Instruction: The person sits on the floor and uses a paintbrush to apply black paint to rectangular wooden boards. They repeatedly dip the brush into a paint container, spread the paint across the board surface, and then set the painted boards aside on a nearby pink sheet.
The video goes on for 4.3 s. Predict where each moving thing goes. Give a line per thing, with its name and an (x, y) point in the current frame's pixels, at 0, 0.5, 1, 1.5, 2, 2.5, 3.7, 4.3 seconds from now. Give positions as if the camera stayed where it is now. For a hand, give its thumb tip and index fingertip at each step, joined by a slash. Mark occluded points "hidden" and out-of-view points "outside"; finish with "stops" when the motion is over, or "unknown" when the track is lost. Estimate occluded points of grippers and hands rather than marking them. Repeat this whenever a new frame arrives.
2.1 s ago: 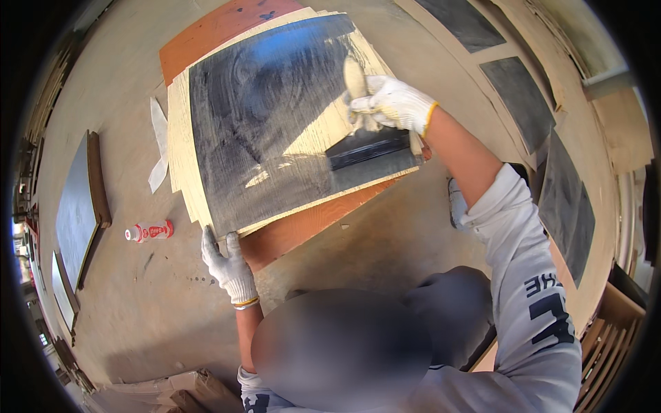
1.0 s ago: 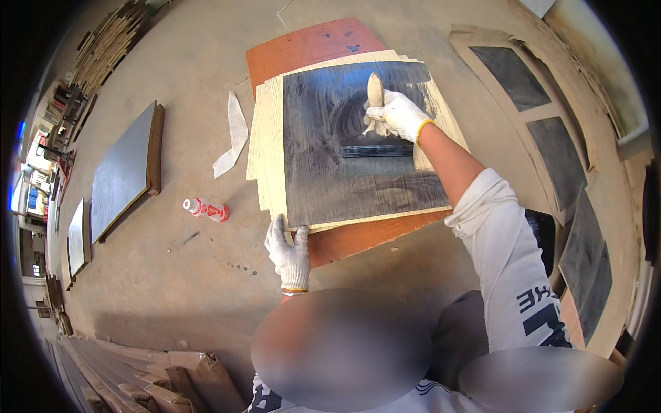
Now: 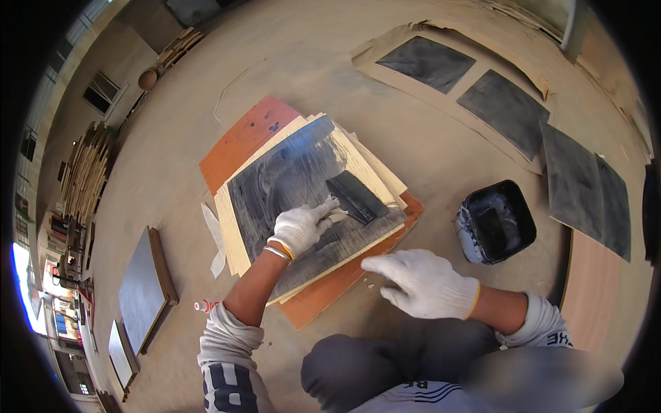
wide paintbrush with wooden handle: (345, 202) (353, 188) (331, 171) (326, 153) (321, 139) (317, 132) (315, 137) (310, 149)
left hand: (326, 224)/(327, 201) (329, 202)/(343, 187) (316, 184)/(321, 172) (307, 163)/(315, 153) (308, 144)/(312, 140) (300, 135)/(304, 130) (300, 141)/(307, 134) (292, 153)/(296, 146)
right hand: (384, 290)/(367, 264) (483, 310)/(483, 277) (495, 327)/(489, 296) (487, 300)/(481, 263) (463, 281)/(464, 249) (462, 274)/(465, 244) (452, 281)/(453, 247) (455, 282)/(454, 249)

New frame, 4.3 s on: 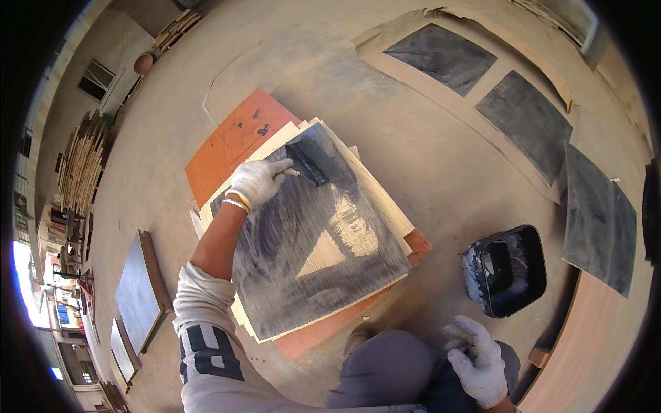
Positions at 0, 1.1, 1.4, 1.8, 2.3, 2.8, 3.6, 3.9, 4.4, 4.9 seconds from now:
wide paintbrush with wooden handle: (302, 166) (287, 190) (292, 194) (303, 215) (328, 248) (314, 277) (294, 285) (283, 287) (297, 269) (380, 243)
left hand: (280, 173)/(286, 162) (274, 206)/(280, 191) (275, 206)/(284, 192) (292, 236)/(296, 218) (313, 261)/(313, 250) (290, 296)/(289, 276) (273, 301)/(269, 285) (273, 310)/(268, 295) (286, 294)/(281, 275) (367, 268)/(365, 248)
right hand: (451, 354)/(458, 318) (442, 355)/(448, 319) (444, 361)/(449, 325) (439, 373)/(444, 337) (456, 381)/(466, 342) (466, 384)/(470, 343) (462, 379)/(462, 339) (471, 370)/(471, 330) (466, 366)/(470, 325) (478, 359)/(486, 318)

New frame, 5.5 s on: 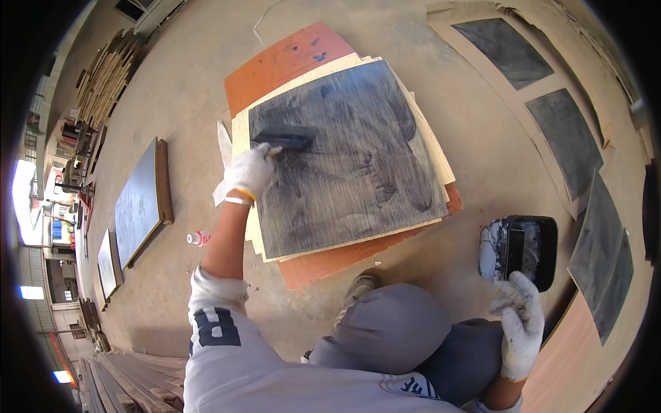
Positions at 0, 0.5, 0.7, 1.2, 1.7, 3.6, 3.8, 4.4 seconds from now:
wide paintbrush with wooden handle: (279, 142) (230, 208) (236, 206) (224, 215) (211, 206) (531, 334) (537, 326) (529, 326)
thin wooden board painted black: (341, 160) (338, 163) (339, 160) (335, 163) (335, 154) (532, 381) (533, 383) (553, 383)
left hand: (271, 154)/(267, 150) (249, 234)/(245, 242) (257, 232)/(256, 239) (250, 235)/(250, 239) (242, 219)/(243, 222) (514, 356)/(517, 351) (520, 349)/(524, 345) (517, 337)/(514, 330)
right hand: (503, 313)/(514, 271) (444, 223)/(451, 196) (436, 219)/(442, 211) (421, 243)/(423, 238) (442, 165)/(426, 168) (485, 386)/(482, 409) (491, 377)/(491, 405) (502, 400)/outside

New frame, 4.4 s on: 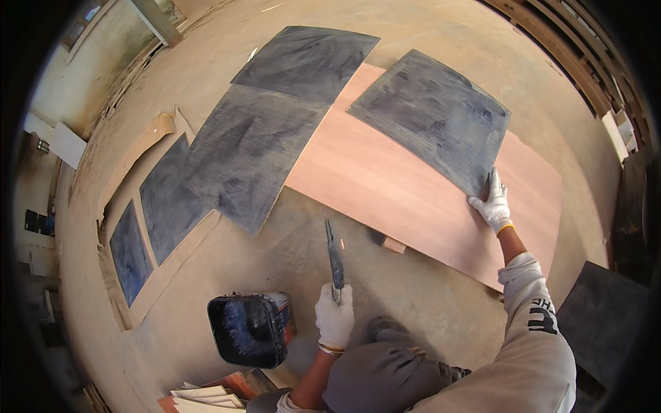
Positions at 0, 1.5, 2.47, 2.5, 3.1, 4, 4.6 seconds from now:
wide paintbrush with wooden handle: (337, 264) (376, 122) (380, 143) (380, 148) (340, 212) (325, 223) (293, 269)
thin wooden board painted black: (439, 119) hidden (440, 111) (439, 111) (430, 101) (422, 97) (417, 94)
left hand: (348, 288)/(343, 289) (368, 135)/(360, 138) (367, 163)/(355, 166) (367, 171)/(355, 173) (323, 253)/(311, 237) (312, 267)/(299, 250) (290, 312)/(271, 294)

